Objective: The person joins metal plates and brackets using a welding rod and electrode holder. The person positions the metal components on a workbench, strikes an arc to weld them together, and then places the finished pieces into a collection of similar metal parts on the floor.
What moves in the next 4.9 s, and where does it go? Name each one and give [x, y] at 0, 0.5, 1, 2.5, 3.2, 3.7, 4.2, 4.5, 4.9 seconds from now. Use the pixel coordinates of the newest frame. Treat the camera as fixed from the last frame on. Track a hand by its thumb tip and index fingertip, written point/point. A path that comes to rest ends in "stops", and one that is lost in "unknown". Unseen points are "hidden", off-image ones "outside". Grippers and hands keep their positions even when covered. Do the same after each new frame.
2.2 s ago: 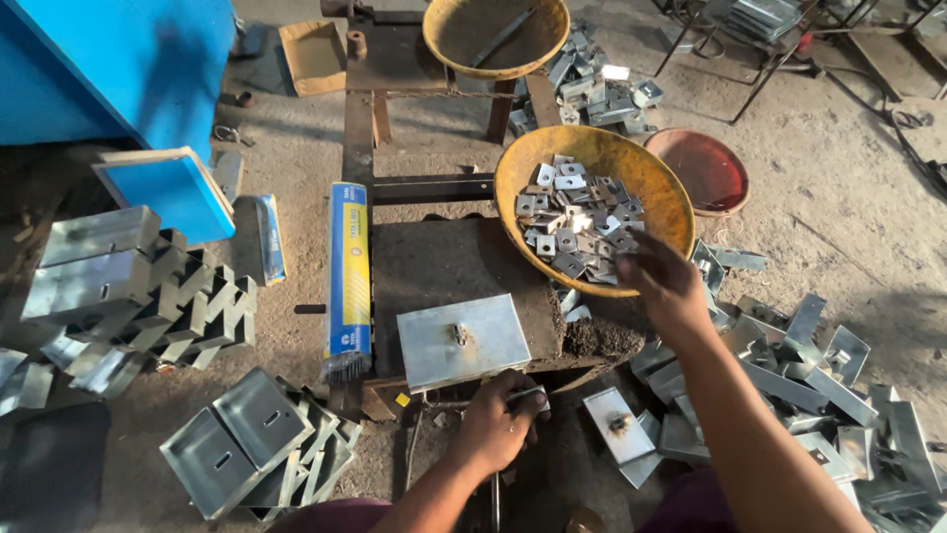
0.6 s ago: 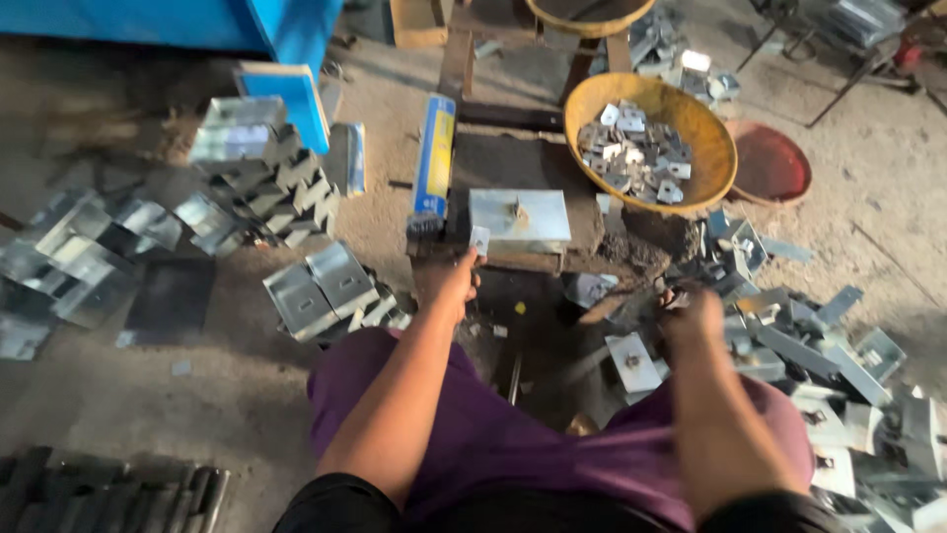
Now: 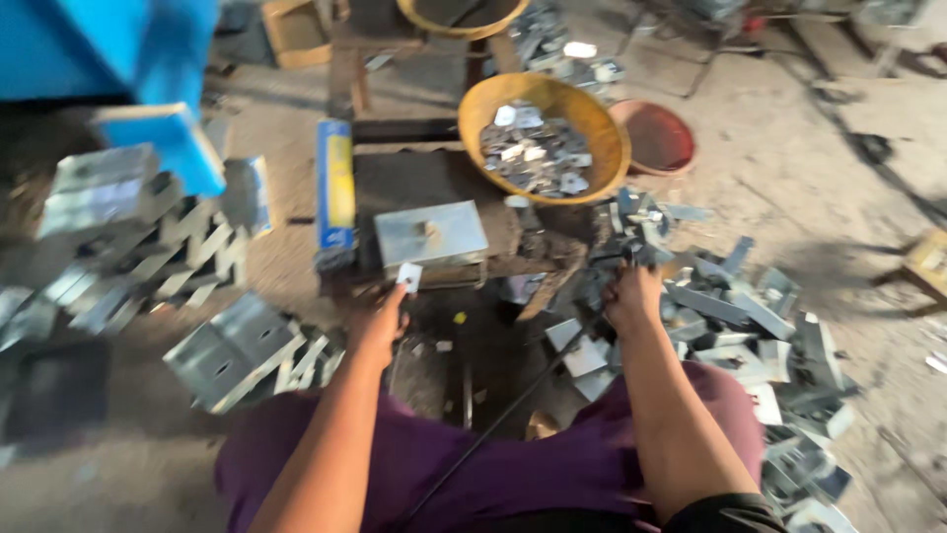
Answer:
black electrode holder with cable: [621, 274] [625, 232] [700, 191] [470, 301] stops
small metal bracket with hole: [408, 277] [415, 278] [409, 279] [390, 266] hidden hidden hidden hidden hidden
right hand: [629, 265]/[639, 254] [638, 207]/[625, 214] [659, 210]/[668, 181] [453, 352]/[482, 283] [452, 350]/[476, 289] [460, 334]/[476, 290] stops

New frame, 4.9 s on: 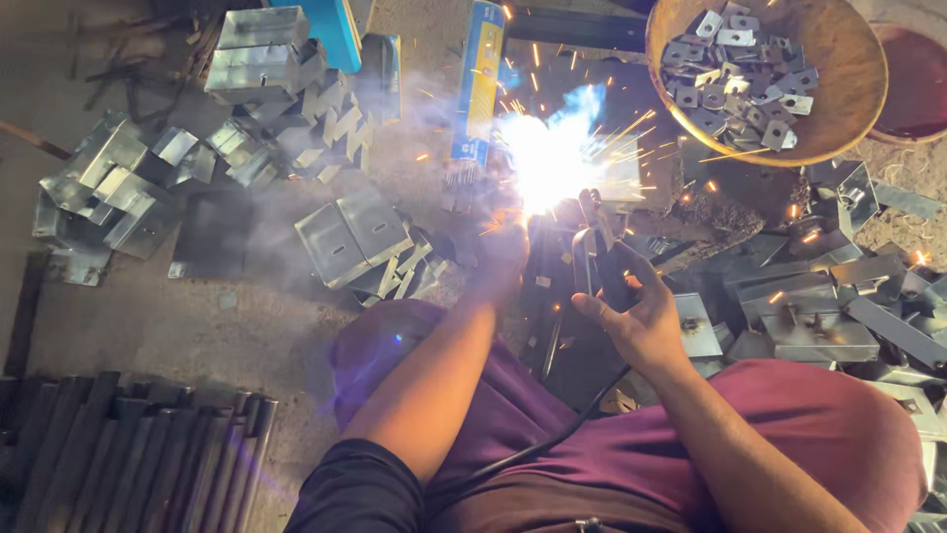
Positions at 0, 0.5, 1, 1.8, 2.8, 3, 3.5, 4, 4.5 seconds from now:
shiny metal box with centre lug: [604, 170] [604, 170] [604, 170] [604, 170] [604, 170] [604, 170] [604, 170] [604, 170] [590, 188]
black electrode holder with cable: [602, 259] [640, 249] [505, 288] [501, 276] [526, 290] [531, 286] [604, 240] [795, 231] [807, 229]
small metal bracket with hole: hidden [531, 198] [531, 204] [531, 204] [531, 204] [531, 204] [531, 204] [531, 204] [571, 180]
left hand: [526, 209]/[524, 213] [527, 208]/[527, 211] [577, 317]/[567, 308] [567, 324]/[561, 315] [559, 324]/[557, 314] [554, 324]/[553, 314] [546, 326]/[545, 316] [568, 278]/[565, 248] [563, 157]/[561, 154]
right hand: [578, 302]/[608, 245] [631, 279]/[639, 218] [523, 338]/[504, 287] [507, 306]/[497, 261] [528, 305]/[527, 283] [536, 301]/[536, 290] [605, 273]/[601, 232] [845, 225]/[805, 221] [836, 227]/[812, 216]

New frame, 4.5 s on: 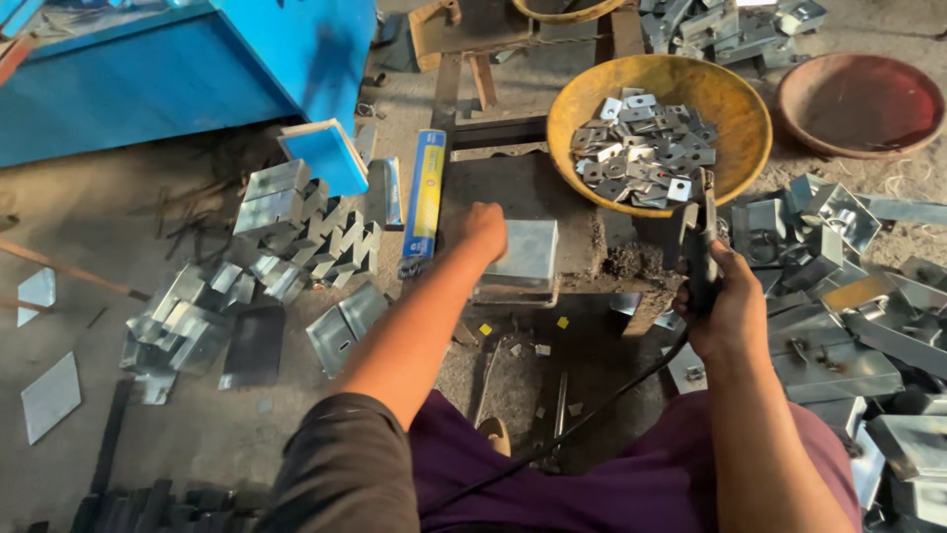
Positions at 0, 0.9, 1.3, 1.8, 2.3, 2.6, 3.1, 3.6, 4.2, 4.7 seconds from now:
shiny metal box with centre lug: [519, 250] [500, 243] stops
black electrode holder with cable: [700, 255] [677, 248] [621, 258] [619, 265] [574, 291] [539, 308] [531, 312] [531, 314] [541, 319] hidden
small metal bracket with hole: [490, 248] [539, 207] [531, 201] stops
left hand: [494, 228]/[494, 226] [462, 246]/[438, 241] [459, 267]/[443, 270] [470, 297]/[463, 290] [474, 284]/[478, 287] [485, 286]/[488, 296] [483, 289]/[483, 301] [482, 289]/[479, 297] [484, 288]/[489, 289] [483, 285]/[486, 291]
right hand: [721, 248]/[702, 242] [666, 260]/[681, 235] [606, 283]/[627, 244] [614, 294]/[627, 254] [568, 331]/[587, 275] [529, 354]/[554, 293] [517, 356]/[545, 300] [517, 351]/[544, 302] [542, 343]/[553, 305] [526, 352]/[526, 322]

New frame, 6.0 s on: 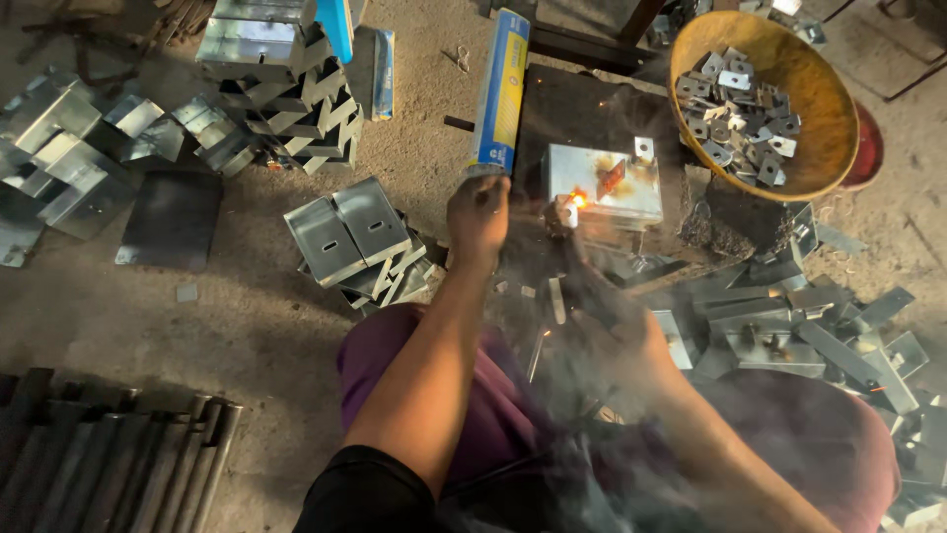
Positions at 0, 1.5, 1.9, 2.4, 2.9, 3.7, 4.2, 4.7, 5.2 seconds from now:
shiny metal box with centre lug: [604, 185] [604, 185] [604, 185] [604, 185] [604, 185] [572, 164] [644, 237] [825, 190] hidden
black electrode holder with cable: [580, 278] [571, 276] [568, 271] [582, 279] [946, 286] [813, 485] outside outside hidden
small metal bracket with hole: [644, 148] [644, 148] [644, 148] [644, 148] [644, 148] [626, 133] hidden hidden hidden
small metal bracket with hole: [567, 213] [567, 213] [567, 213] [567, 213] [567, 213] [529, 180] hidden hidden hidden
left hand: [506, 186]/[499, 185] [472, 167]/[471, 171] [469, 168]/[467, 172] [469, 173]/[467, 174] [565, 219]/[566, 229] [571, 192]/[577, 195] [638, 234]/[632, 240] [851, 150]/[822, 154] [693, 187]/[675, 182]
right hand: [579, 317]/[586, 264] [557, 291]/[558, 270] [560, 289]/[565, 250] [614, 272]/[592, 265] [920, 325]/[905, 314] [827, 490]/[786, 477] outside/[817, 531] outside [945, 529]/[934, 518]

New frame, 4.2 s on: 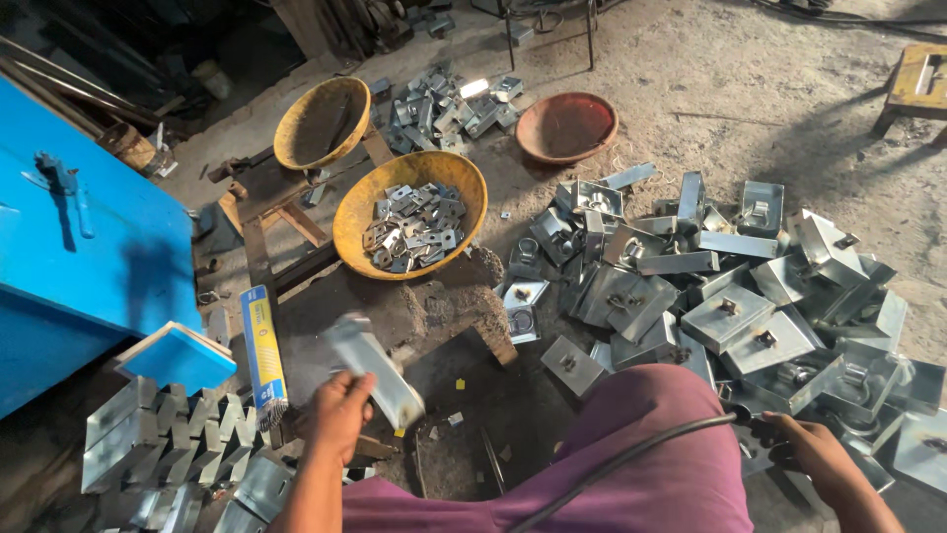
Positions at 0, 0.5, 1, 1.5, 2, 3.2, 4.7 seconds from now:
shiny metal box with centre lug: [376, 373] [485, 214] hidden hidden hidden hidden hidden
black electrode holder with cable: [767, 432] [785, 425] hidden hidden hidden hidden hidden
shiny metal box with centre lug: [570, 364] [570, 364] [570, 364] [570, 364] [550, 352] [444, 412] [299, 323]
left hand: [371, 376]/[374, 380] [457, 191]/[455, 202] [388, 305]/[382, 308] [377, 376]/[369, 387] [366, 371]/[364, 371] [321, 348]/[332, 359] [289, 375]/[225, 329]
right hand: [770, 410]/[751, 423] [799, 414]/[793, 412] [778, 356]/[776, 347] [555, 299]/[560, 290] [552, 382]/[576, 335] [470, 400]/[433, 365] [349, 317]/[310, 269]

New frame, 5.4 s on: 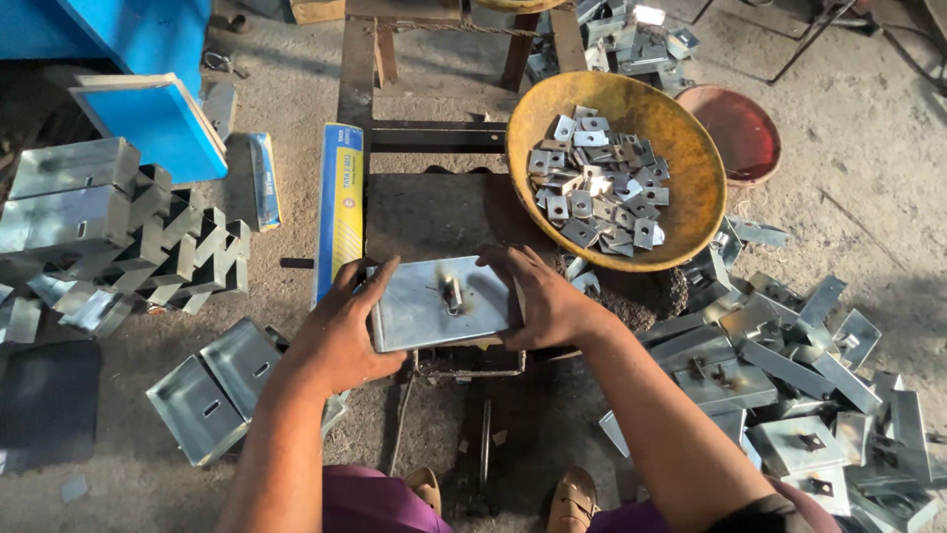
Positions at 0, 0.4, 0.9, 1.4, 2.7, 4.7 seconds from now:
shiny metal box with centre lug: [447, 302] [490, 292] [462, 308] [465, 308] [458, 310] [445, 317]
small metal bracket with hole: hidden hidden hidden hidden [567, 187] [409, 344]
left hand: [401, 358]/[393, 254] [446, 353]/[438, 257] [405, 370]/[410, 276] [421, 370]/[410, 273] [424, 315]/[406, 264] [410, 360]/[414, 368]
right hand: [512, 342]/[494, 256] [539, 324]/[514, 251] [583, 211]/[598, 188] [560, 203]/[570, 166] [556, 200]/[564, 173] unknown

